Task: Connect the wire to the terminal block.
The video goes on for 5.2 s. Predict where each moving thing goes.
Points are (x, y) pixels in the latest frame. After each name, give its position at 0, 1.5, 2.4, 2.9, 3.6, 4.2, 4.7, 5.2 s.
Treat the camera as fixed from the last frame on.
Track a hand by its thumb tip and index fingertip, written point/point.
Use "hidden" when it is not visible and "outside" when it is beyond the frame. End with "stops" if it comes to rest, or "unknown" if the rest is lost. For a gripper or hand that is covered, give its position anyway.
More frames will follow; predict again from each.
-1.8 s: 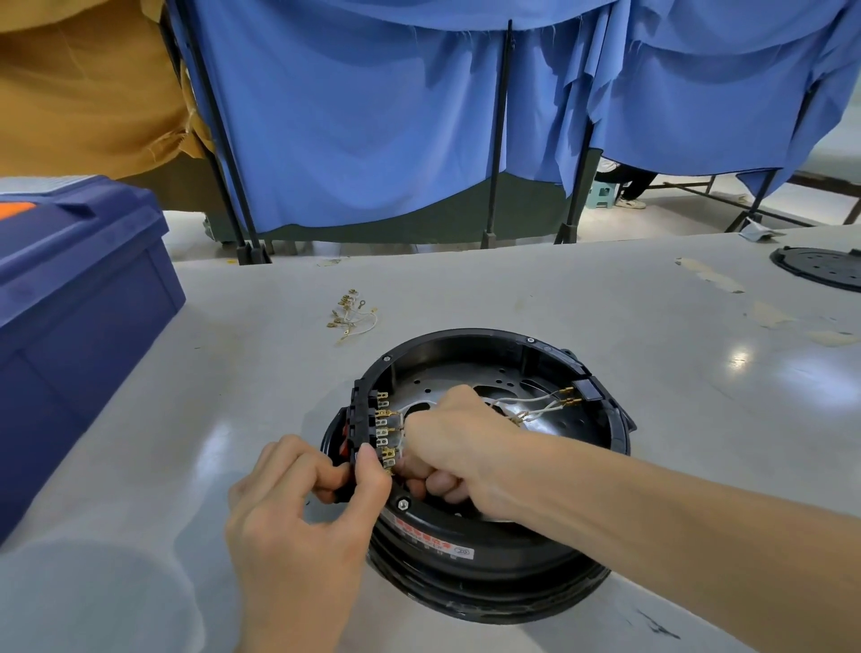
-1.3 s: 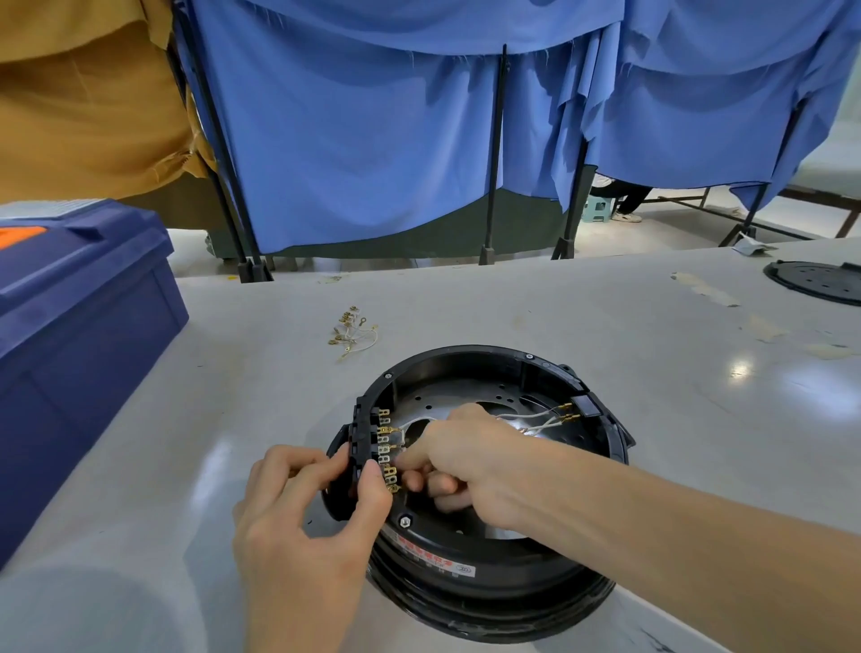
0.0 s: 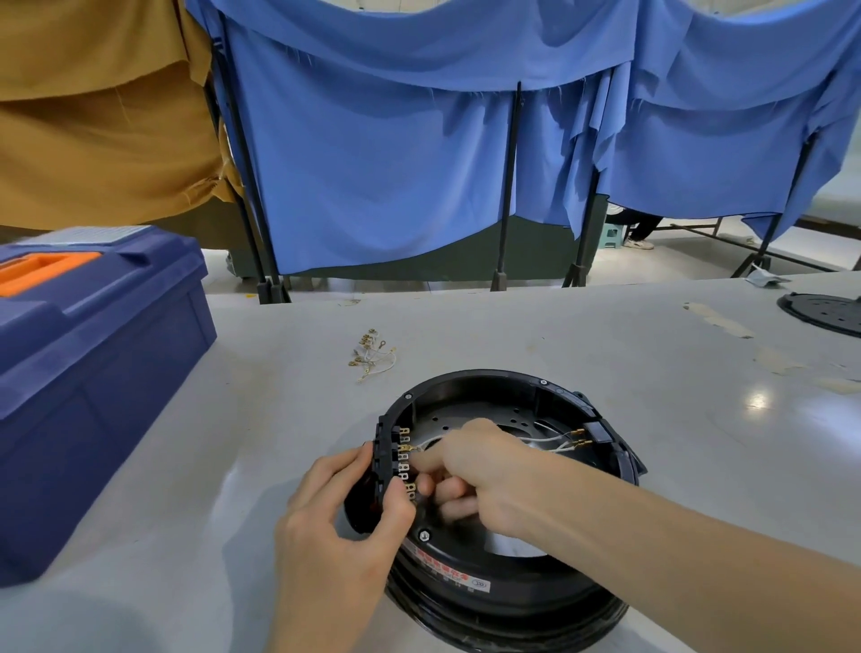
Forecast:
round black appliance housing: (498, 509) (486, 483) stops
white wire with brass connectors: (370, 354) (373, 347) (361, 337) (413, 333) (441, 336) (457, 338) (458, 338) (466, 329)
white wire with brass connectors: (373, 358) (375, 352) (364, 358) (400, 348) (419, 338) (431, 340) (438, 337) (438, 328)
left hand: (406, 491)/(396, 444) (378, 363)/(389, 354) (320, 297)/(336, 283) (369, 321)/(377, 304) (430, 363)/(416, 321) (421, 349)/(422, 347) (418, 339)/(429, 341) (446, 326)/(448, 333)
right hand: (418, 469)/(421, 468) (466, 377)/(446, 378) (463, 374)/(446, 379) (447, 353)/(430, 322) (462, 324)/(445, 336) (480, 320)/(461, 348) (476, 328)/(458, 353) (470, 325)/(463, 343)

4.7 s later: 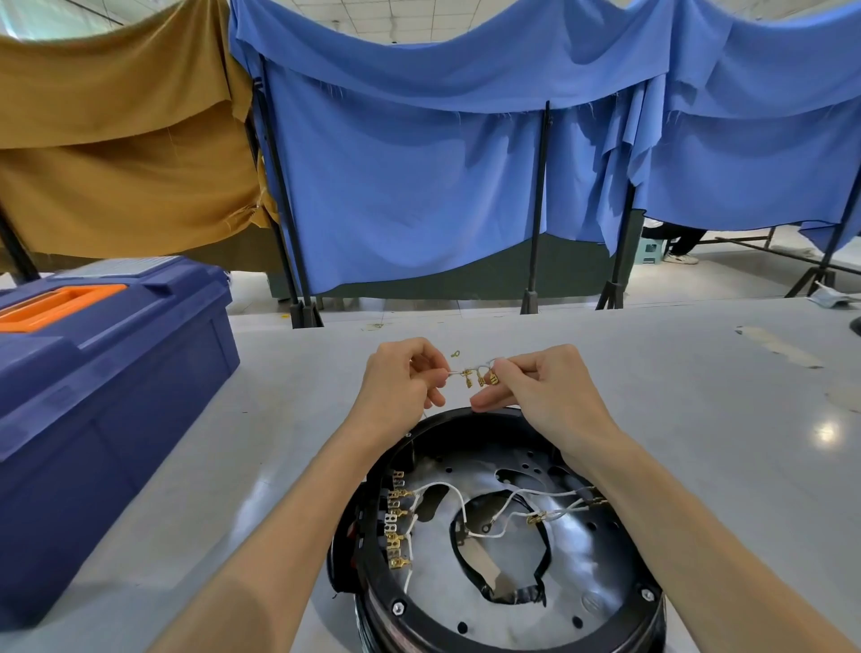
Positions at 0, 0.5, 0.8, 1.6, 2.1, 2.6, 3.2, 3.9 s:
white wire with brass connectors: (476, 373) (484, 364) (493, 364) (481, 358) (479, 360) (474, 370) (480, 368) (490, 394)
white wire with brass connectors: (455, 372) (455, 362) (458, 361) (428, 341) (385, 396) hidden hidden hidden
left hand: (434, 372)/(446, 375) (464, 359)/(465, 366) (472, 356)/(471, 361) (443, 333)/(445, 333) (378, 395)/(388, 373) (471, 379)/(476, 355) (459, 384)/(476, 389) (467, 328)/(479, 335)
right hand: (497, 362)/(477, 389) (490, 359)/(482, 378) (489, 369)/(489, 374) (493, 362)/(492, 366) (498, 366)/(496, 367) (485, 374)/(484, 376) (488, 362)/(495, 359) (473, 364)/(471, 377)

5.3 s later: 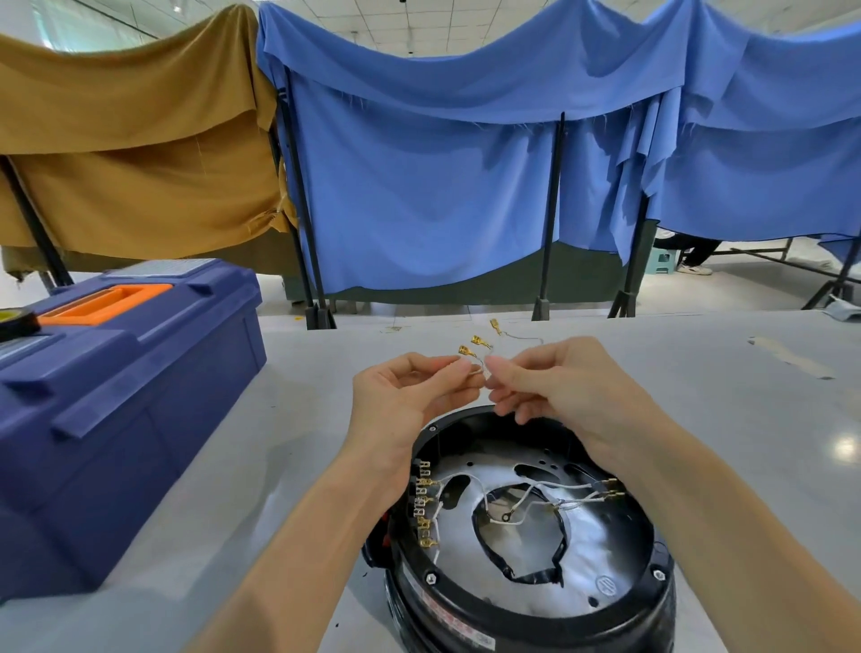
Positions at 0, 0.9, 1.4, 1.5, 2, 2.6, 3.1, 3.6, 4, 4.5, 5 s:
round black appliance housing: (525, 539) (527, 542) (526, 550) (527, 551) (527, 551) (528, 554) stops
white wire with brass connectors: (487, 353) (475, 469) (459, 479) (456, 481) (452, 484) (450, 485) (441, 487) (442, 471) stops
left hand: (472, 367)/(469, 366) (427, 431)/(409, 440) (409, 446)/(409, 465) (405, 449)/(407, 467) (401, 451)/(407, 479) (398, 451)/(406, 479) (400, 452)/(410, 481) (398, 450)/(399, 479) (402, 445)/(401, 469) (412, 446)/(398, 468) (413, 447)/(400, 475)
right hand: (483, 364)/(485, 386) (466, 458)/(467, 467) (451, 482)/(454, 482) (451, 484)/(453, 484) (454, 479)/(450, 477) (458, 478)/(448, 480) (453, 461)/(438, 461) (435, 490)/(451, 492) (435, 498)/(440, 506) (445, 499)/(441, 485) (446, 497)/(442, 489)

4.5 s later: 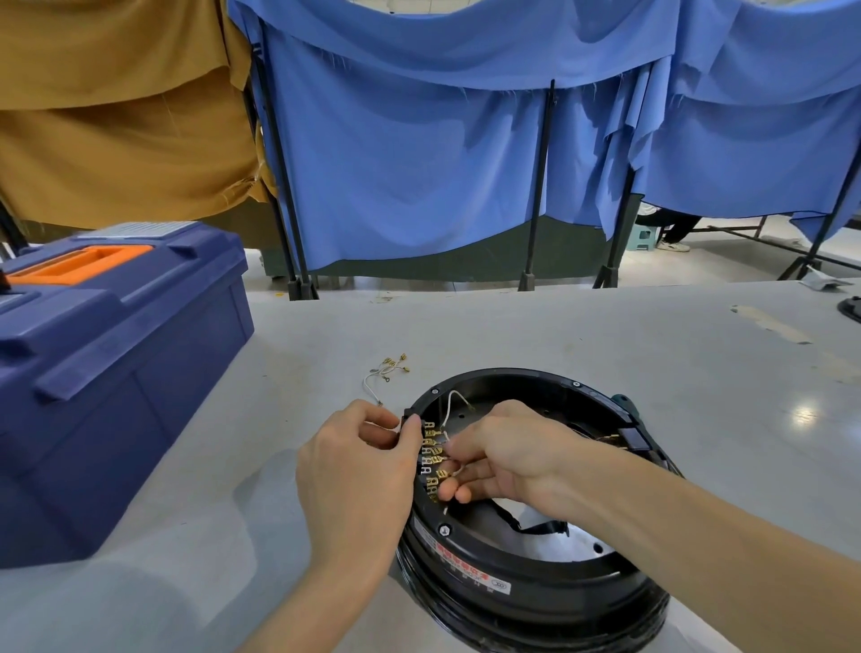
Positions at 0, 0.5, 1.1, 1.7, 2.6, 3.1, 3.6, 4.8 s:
left hand: (417, 407)/(404, 428) (418, 408)/(406, 435) (414, 409)/(407, 437) (414, 409)/(409, 443) (418, 409)/(411, 442) (426, 417)/(414, 442) (419, 444)/(416, 454) (414, 444)/(415, 459)
right hand: (448, 459)/(443, 446) (450, 456)/(443, 450) (446, 457)/(442, 463) (452, 462)/(441, 459) (440, 471)/(451, 482) (445, 473)/(448, 478) (442, 478)/(448, 481) (449, 475)/(455, 477)

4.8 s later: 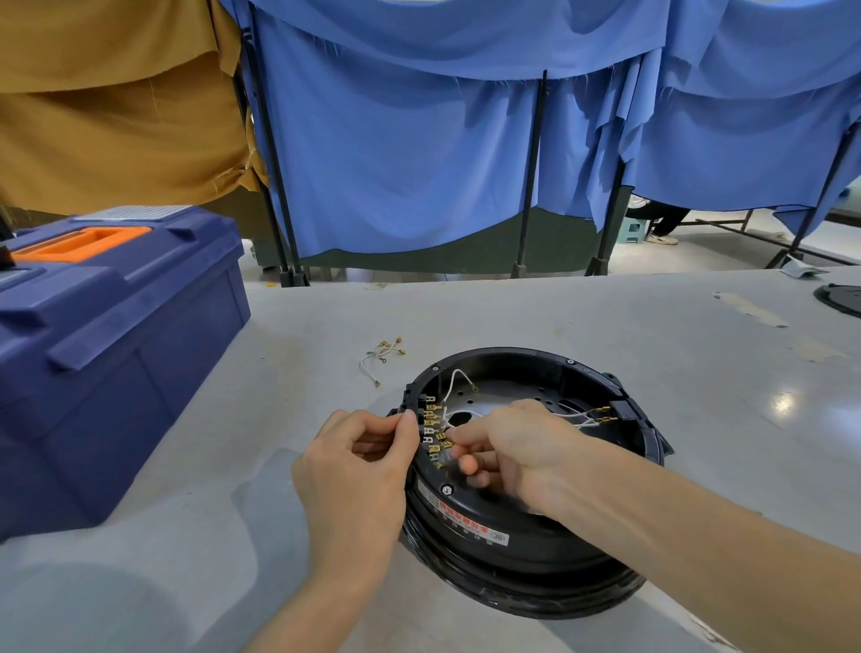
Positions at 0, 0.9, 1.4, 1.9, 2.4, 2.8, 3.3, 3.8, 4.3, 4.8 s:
left hand: (413, 413)/(413, 426) (410, 411)/(413, 434) (410, 415)/(414, 432) (409, 415)/(412, 432) (409, 415)/(410, 435) (413, 415)/(410, 438) (432, 419)/(414, 441) (428, 419)/(408, 440) (426, 420)/(408, 442) (427, 421)/(404, 454)
right hand: (445, 445)/(451, 446) (454, 449)/(448, 447) (445, 454)/(446, 449) (441, 448)/(446, 443) (432, 451)/(438, 452) (437, 455)/(451, 454) (445, 462)/(449, 467) (454, 467)/(440, 458) (470, 448)/(470, 448) (451, 457)/(448, 461)

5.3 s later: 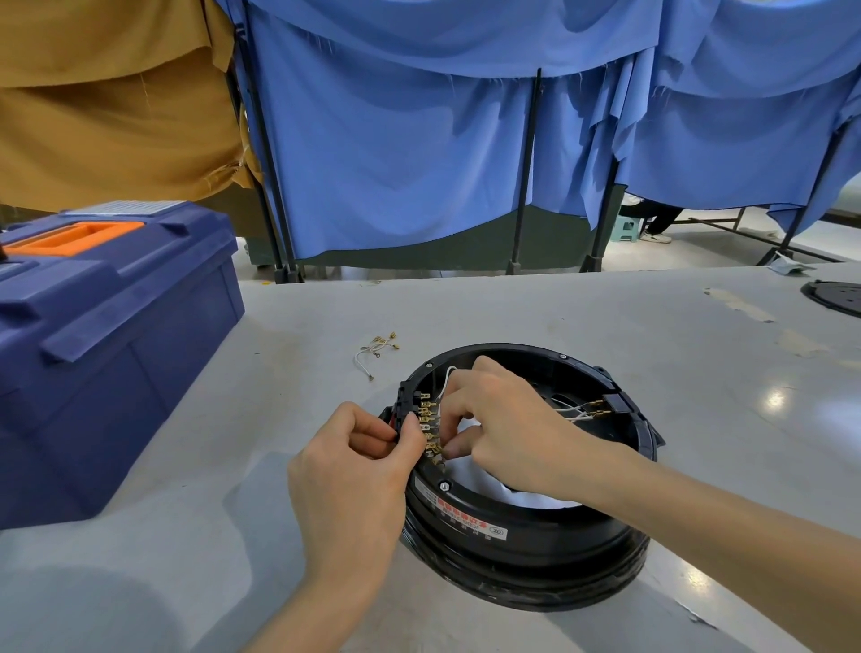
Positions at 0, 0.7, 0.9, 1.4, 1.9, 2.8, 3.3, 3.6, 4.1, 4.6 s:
left hand: (417, 411)/(397, 443) (416, 411)/(398, 443) (416, 413)/(398, 443) (417, 410)/(397, 442) (417, 410)/(397, 442) (415, 413)/(402, 444) (417, 413)/(401, 426) (412, 419)/(405, 453) stops
right hand: (445, 439)/(440, 448) (460, 440)/(448, 455) (463, 436)/(449, 454) (469, 439)/(446, 453) (458, 441)/(445, 455) (448, 433)/(444, 437) (435, 431)/(426, 430) (442, 415)/(444, 417) (441, 423)/(430, 430) (455, 436)/(451, 440)

